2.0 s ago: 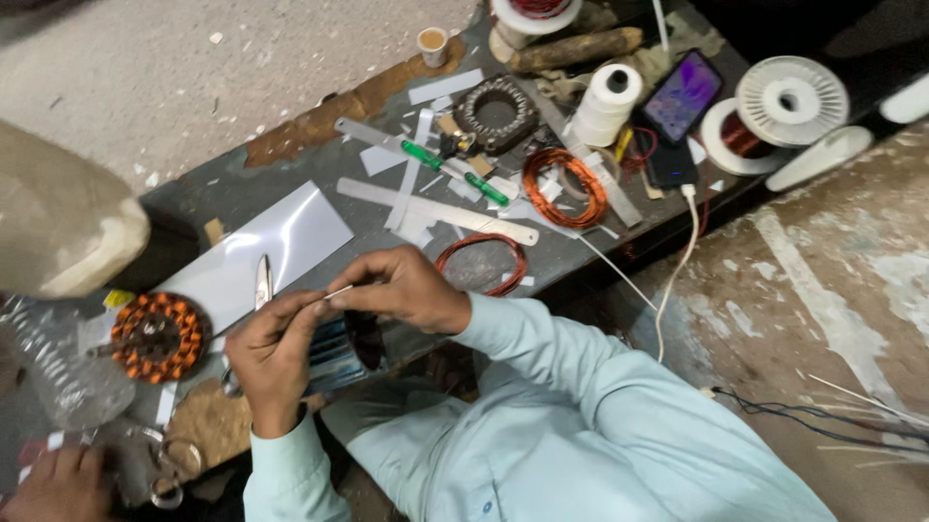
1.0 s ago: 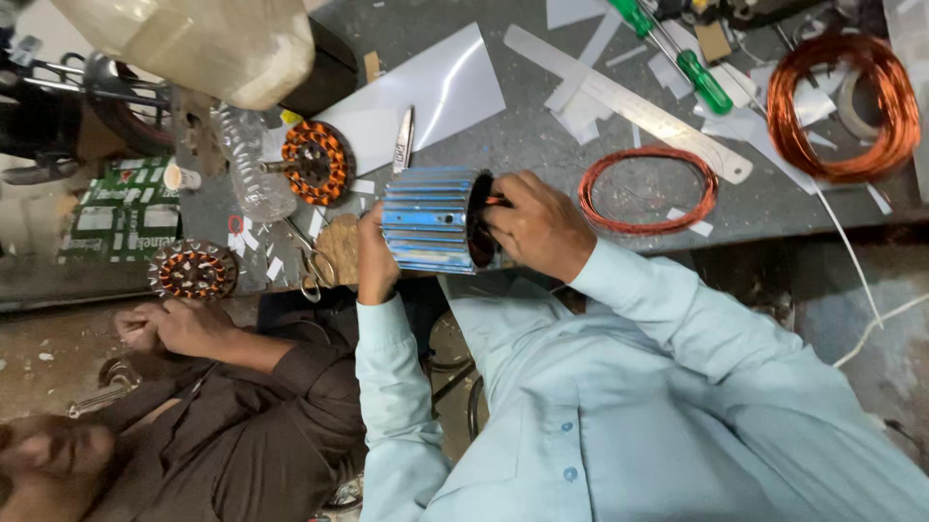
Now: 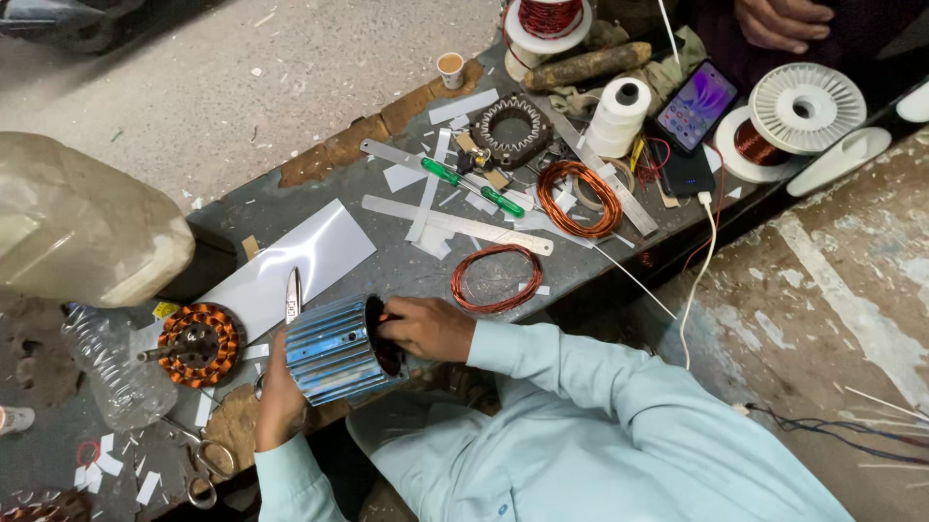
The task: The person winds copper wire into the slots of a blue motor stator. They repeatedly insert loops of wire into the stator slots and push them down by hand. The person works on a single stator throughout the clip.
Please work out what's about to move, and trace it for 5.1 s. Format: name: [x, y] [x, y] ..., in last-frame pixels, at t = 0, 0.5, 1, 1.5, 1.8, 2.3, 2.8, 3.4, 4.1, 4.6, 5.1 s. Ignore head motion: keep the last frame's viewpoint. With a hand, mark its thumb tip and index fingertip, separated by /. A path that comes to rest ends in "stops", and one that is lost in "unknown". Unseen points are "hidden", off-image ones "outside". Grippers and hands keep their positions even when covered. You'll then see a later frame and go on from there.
blue finned motor stator: [343, 351] [337, 349] [344, 352] [342, 348] [338, 349] [334, 352] [332, 351] [333, 350] [336, 345] [355, 374] [351, 358]
left hand: [309, 347]/[305, 324] [306, 347]/[298, 322] [315, 346]/[307, 322] [318, 356]/[309, 339] [308, 363]/[308, 348] [306, 358]/[299, 346] [304, 356]/[298, 344] [305, 355]/[296, 343] [308, 362]/[305, 344] [336, 383]/[337, 370] [322, 371]/[318, 359]
right hand: [397, 342]/[381, 333] [384, 330]/[382, 314] [382, 324]/[381, 313] [388, 311]/[388, 308] [397, 302]/[394, 301] [380, 308]/[382, 306] [383, 307]/[374, 304] [388, 306]/[382, 301] [388, 338]/[380, 326] [387, 355]/[388, 346] [380, 327]/[376, 281]

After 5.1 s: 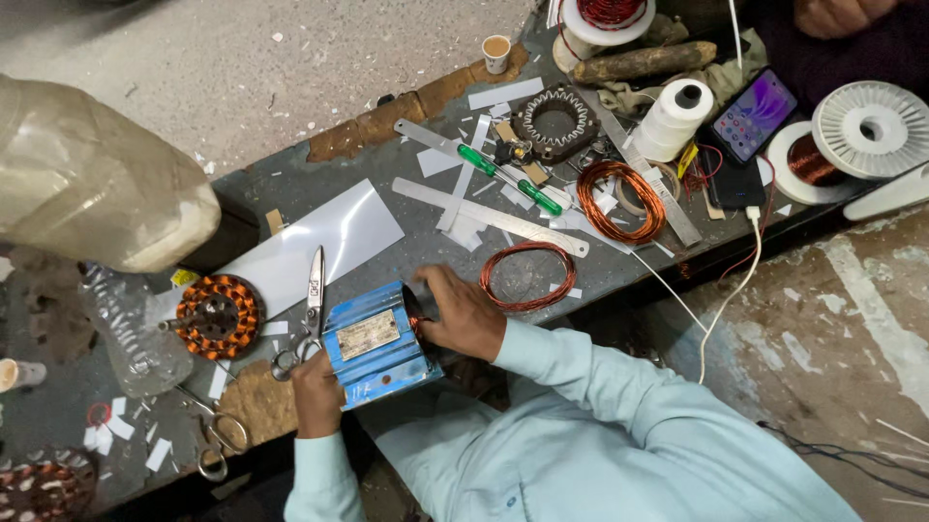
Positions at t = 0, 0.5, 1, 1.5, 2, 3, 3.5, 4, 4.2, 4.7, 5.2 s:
left hand: [349, 355]/[346, 342] [338, 333]/[323, 299] [346, 349]/[341, 336] [342, 364]/[344, 347] [345, 350]/[344, 334] [336, 338]/[333, 329] [345, 343]/[342, 327] [335, 340]/[331, 336] [350, 349]/[350, 335] [348, 340]/[347, 321] [332, 353]/[343, 325]
right hand: [414, 318]/[415, 271] [405, 308]/[381, 271] [444, 306]/[428, 301] [409, 333]/[397, 321] [414, 326]/[412, 318] [416, 320]/[409, 313] [417, 320]/[406, 310] [418, 324]/[406, 311] [411, 312]/[400, 295] [415, 317]/[406, 309] [413, 311]/[404, 296]

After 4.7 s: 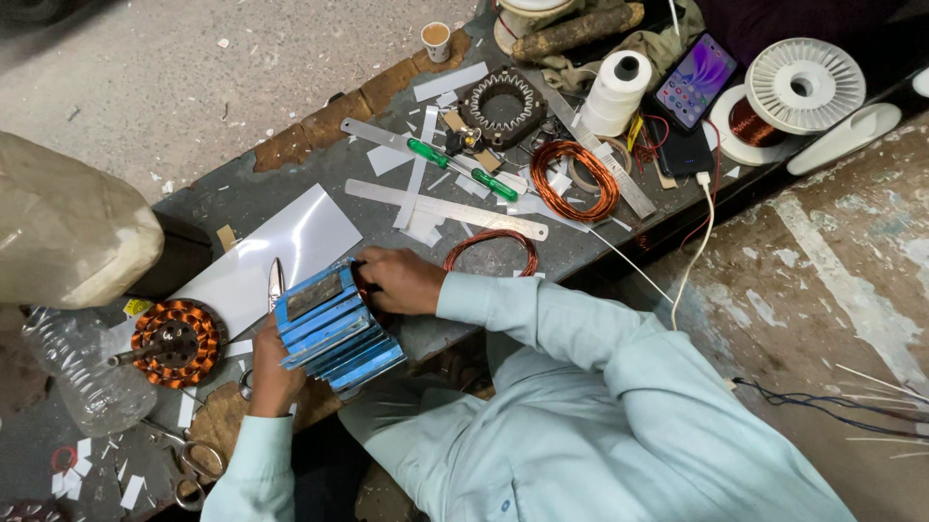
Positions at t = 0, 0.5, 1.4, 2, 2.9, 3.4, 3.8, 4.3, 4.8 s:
blue finned motor stator: [337, 326] [334, 321] [332, 318] [324, 321] [327, 324] [324, 317] [322, 324] [311, 331] [311, 331]
left hand: [311, 325]/[307, 306] [296, 339]/[304, 311] [301, 310]/[309, 305] [302, 326]/[292, 318] [305, 324]/[305, 296] [308, 326]/[299, 312] [300, 330]/[302, 319] [220, 330]/[209, 280] [316, 257]/[289, 221]
right hand: [374, 295]/[365, 288] [372, 289]/[361, 276] [372, 291]/[358, 282] [370, 295]/[362, 289] [377, 297]/[365, 292] [367, 290]/[359, 282] [366, 301]/[359, 293] [418, 224]/[405, 223] [400, 248]/[380, 239]

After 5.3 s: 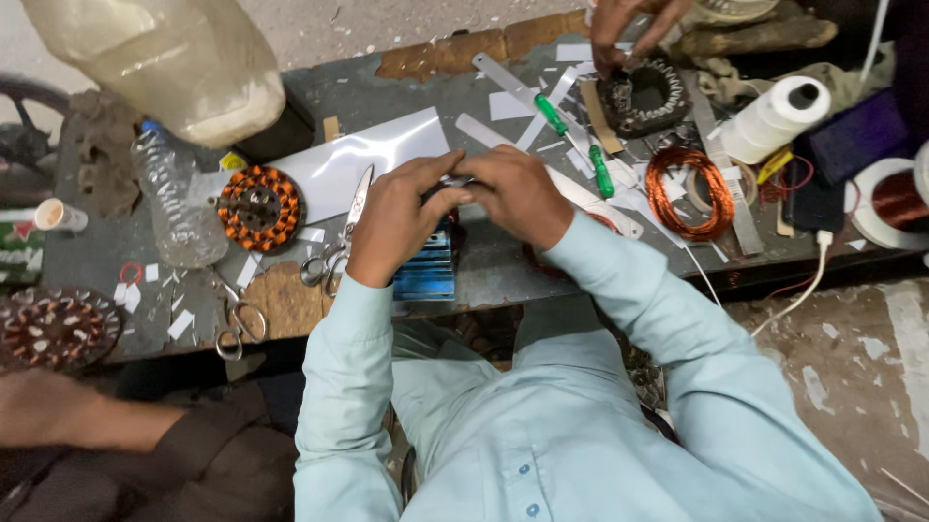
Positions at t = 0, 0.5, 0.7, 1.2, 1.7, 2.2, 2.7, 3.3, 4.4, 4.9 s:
blue finned motor stator: [424, 254] [424, 254] [424, 254] [424, 254] [421, 249] [404, 249] [413, 257] [420, 265] [417, 263] [413, 259]
small white insulation strip: [456, 180] [452, 165] [446, 163] [456, 181] hidden hidden hidden hidden hidden hidden
left hand: [461, 191]/[451, 149] [434, 166]/[436, 149] [431, 175]/[435, 148] [420, 183]/[419, 177] [375, 231]/[357, 189] [377, 234]/[383, 222] [393, 229]/[393, 215] [401, 240]/[403, 212] stops
right hand: [467, 189]/[460, 167] [454, 180]/[454, 152] [452, 178]/[454, 152] [475, 187]/[472, 185] [462, 244]/[467, 242] [463, 240]/[465, 235] [464, 244]/[461, 234] [470, 258]/[467, 249] [468, 255]/[471, 250] [455, 249]/[471, 244]

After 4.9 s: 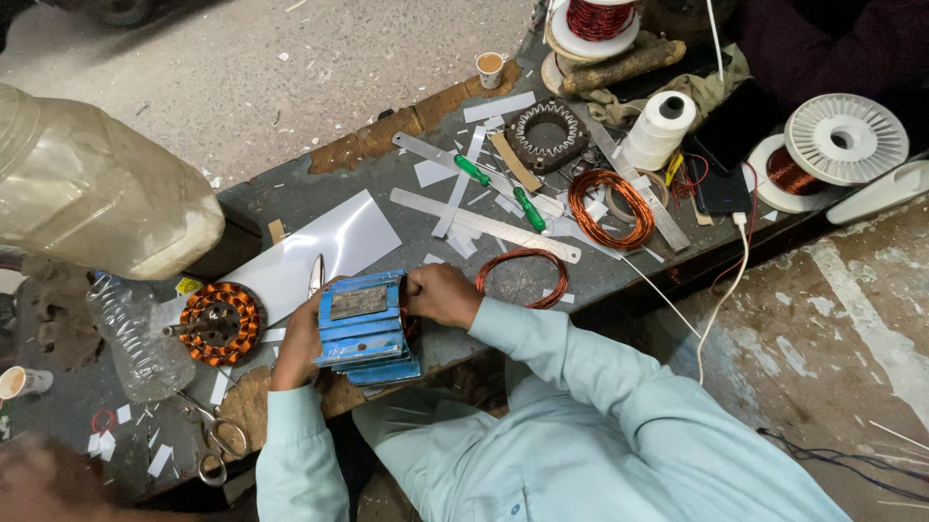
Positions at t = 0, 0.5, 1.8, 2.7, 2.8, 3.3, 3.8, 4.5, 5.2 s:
blue finned motor stator: [366, 328] [351, 325] [356, 310] [356, 321] [355, 327] [379, 320] [398, 312] stops
left hand: [351, 312]/[346, 282] [321, 348]/[270, 339] [361, 362]/[380, 362] [364, 361]/[374, 365] [372, 379]/[377, 380] [429, 356]/[422, 346] [440, 346]/[437, 342] [444, 342]/[436, 350] [434, 356]/[430, 352]
right hand: [403, 308]/[416, 299] [422, 272]/[393, 246] [389, 349]/[381, 341] [392, 348]/[388, 344] [398, 351]/[392, 344] [423, 338]/[402, 316] [455, 341]/[434, 326] [449, 338]/[433, 314] [440, 339]/[423, 309]

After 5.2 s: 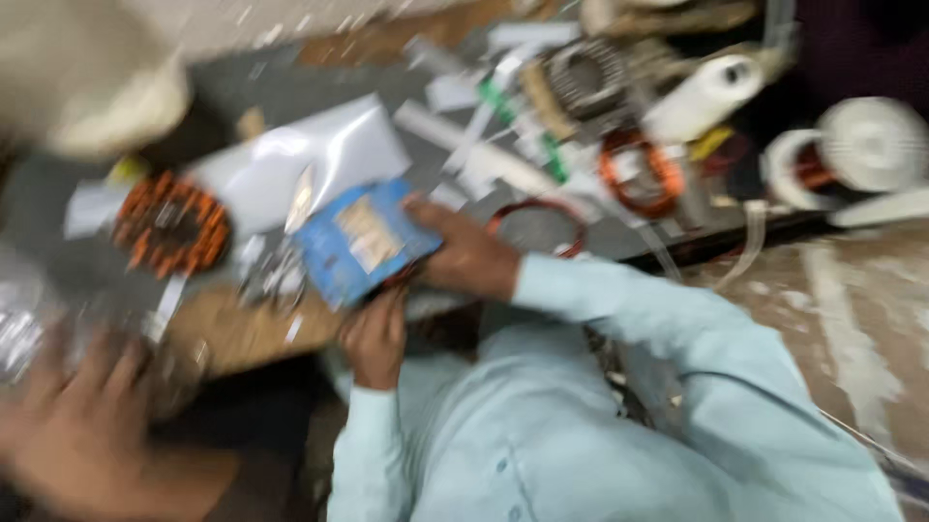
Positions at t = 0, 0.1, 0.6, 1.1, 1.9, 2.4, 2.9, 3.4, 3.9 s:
blue finned motor stator: [367, 241] [359, 233] [349, 224] [356, 235] [341, 216] [333, 224] [385, 235] [381, 233] [377, 234]
left hand: [399, 298]/[395, 292] [364, 312]/[358, 307] [373, 281]/[330, 259] [367, 292]/[345, 272] [369, 273]/[304, 252] [341, 276]/[268, 222] [412, 299]/[404, 289] [391, 300]/[397, 288] [391, 288]/[387, 292]
right hand: [414, 282]/[399, 244] [424, 283]/[418, 263] [391, 256]/[384, 195] [406, 247]/[391, 201] [392, 246]/[375, 187] [380, 238]/[380, 174] [411, 264]/[414, 212] [422, 295]/[412, 269] [411, 279]/[414, 270]

